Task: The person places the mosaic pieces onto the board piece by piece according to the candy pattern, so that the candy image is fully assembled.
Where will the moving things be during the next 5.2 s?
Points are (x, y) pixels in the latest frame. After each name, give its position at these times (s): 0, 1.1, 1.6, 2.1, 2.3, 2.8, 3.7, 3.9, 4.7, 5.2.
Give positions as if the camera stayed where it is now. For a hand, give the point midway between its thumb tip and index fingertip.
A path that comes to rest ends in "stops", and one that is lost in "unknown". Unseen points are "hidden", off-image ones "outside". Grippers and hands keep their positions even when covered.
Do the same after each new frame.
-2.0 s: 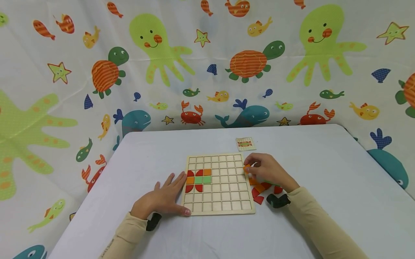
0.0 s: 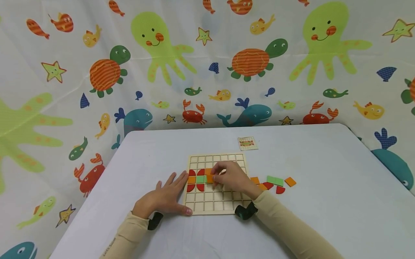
orange square tile: (211, 179) (209, 187) stops
right hand: (208, 178) (206, 185) (206, 186) (210, 180) (217, 175) (235, 167) (251, 176) stops

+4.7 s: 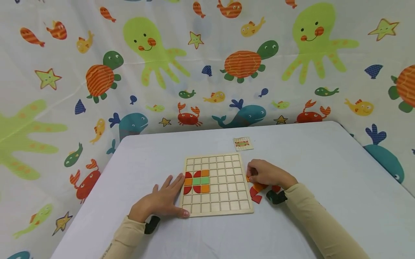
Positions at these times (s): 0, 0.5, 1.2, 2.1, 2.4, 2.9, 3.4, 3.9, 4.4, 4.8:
orange square tile: (250, 178) (250, 177) (246, 170) (221, 169) (215, 171) stops
right hand: (245, 179) (245, 179) (241, 169) (217, 167) (211, 169) (208, 170) (209, 171) (211, 169) (223, 163) (239, 165)

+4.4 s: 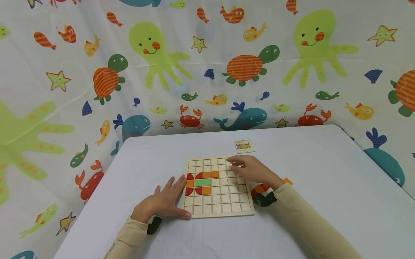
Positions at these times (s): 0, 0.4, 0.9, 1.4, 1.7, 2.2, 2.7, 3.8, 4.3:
green square tile: (276, 183) (276, 183) (276, 183) (276, 183) (275, 182) (274, 177) (274, 166) (248, 150) (230, 149)
right hand: (225, 164) (241, 167) (259, 170) (270, 182) (272, 184) (271, 180) (268, 168) (244, 149) (226, 150)

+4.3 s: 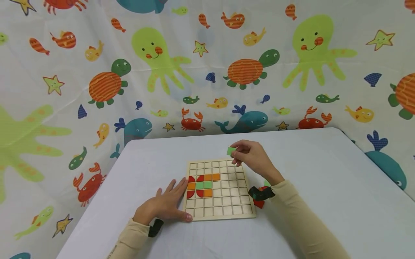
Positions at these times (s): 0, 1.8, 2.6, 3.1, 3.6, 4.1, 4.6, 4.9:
green square tile: (231, 151) (216, 183) stops
right hand: (227, 152) (212, 183) (210, 181) (213, 183) (213, 183) (213, 182) (217, 175) (226, 174)

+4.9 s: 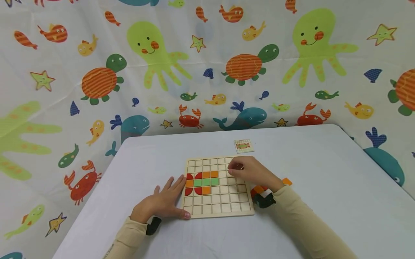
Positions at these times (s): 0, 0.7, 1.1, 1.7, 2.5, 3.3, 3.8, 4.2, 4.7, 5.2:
orange square tile: (287, 182) (287, 182) (287, 182) (287, 181) (287, 170) (277, 161) (269, 162) (261, 164) (250, 168) (240, 173)
right hand: (226, 173) (257, 170) (273, 175) (283, 181) (284, 172) (272, 160) (264, 160) (257, 163) (247, 167) (237, 173)

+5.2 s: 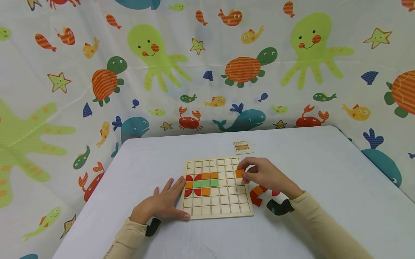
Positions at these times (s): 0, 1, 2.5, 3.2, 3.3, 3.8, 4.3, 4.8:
orange square tile: (239, 174) (220, 185) (215, 190) stops
right hand: (236, 174) (216, 185) (212, 191) (211, 192) (211, 192) (211, 190) (222, 175) (240, 168)

